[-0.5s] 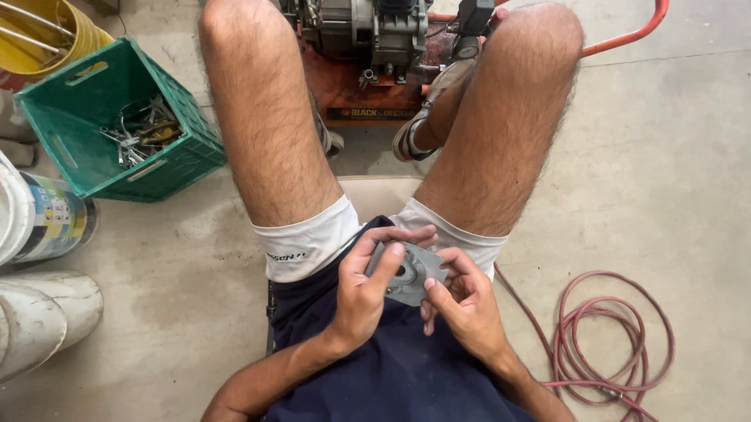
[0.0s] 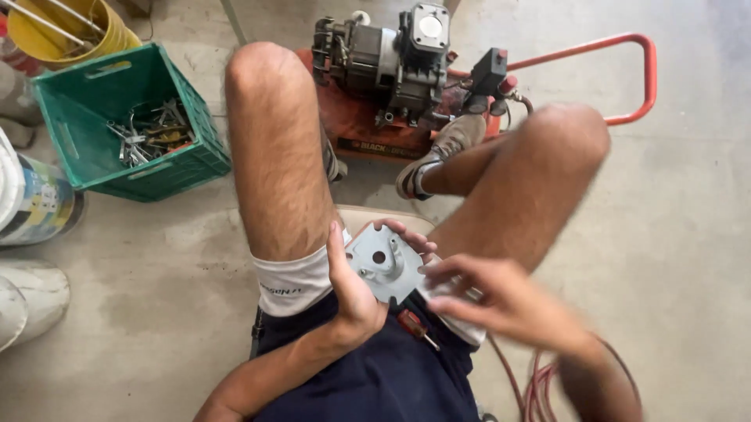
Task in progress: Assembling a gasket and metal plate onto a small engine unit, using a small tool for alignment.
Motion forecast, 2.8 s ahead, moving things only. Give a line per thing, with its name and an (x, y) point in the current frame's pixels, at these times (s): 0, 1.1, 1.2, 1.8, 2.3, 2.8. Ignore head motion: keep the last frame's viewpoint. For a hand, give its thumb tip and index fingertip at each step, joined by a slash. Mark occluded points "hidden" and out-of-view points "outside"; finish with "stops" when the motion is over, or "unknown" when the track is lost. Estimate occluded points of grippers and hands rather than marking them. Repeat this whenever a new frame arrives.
gray metal plate with center hole: (384, 264) (384, 241) (389, 241) (412, 318) (419, 329) (422, 330)
small metal screw: hidden hidden hidden (474, 308) (445, 316) (444, 316)
left hand: (332, 226)/(394, 230) (336, 213)/(391, 206) (338, 213)/(396, 208) (359, 262)/(434, 282) (373, 273)/(436, 296) (382, 275)/(445, 298)
right hand: (443, 300)/(435, 270) outside outside (474, 325)/(480, 312) (451, 335)/(459, 326) (451, 336)/(451, 318)

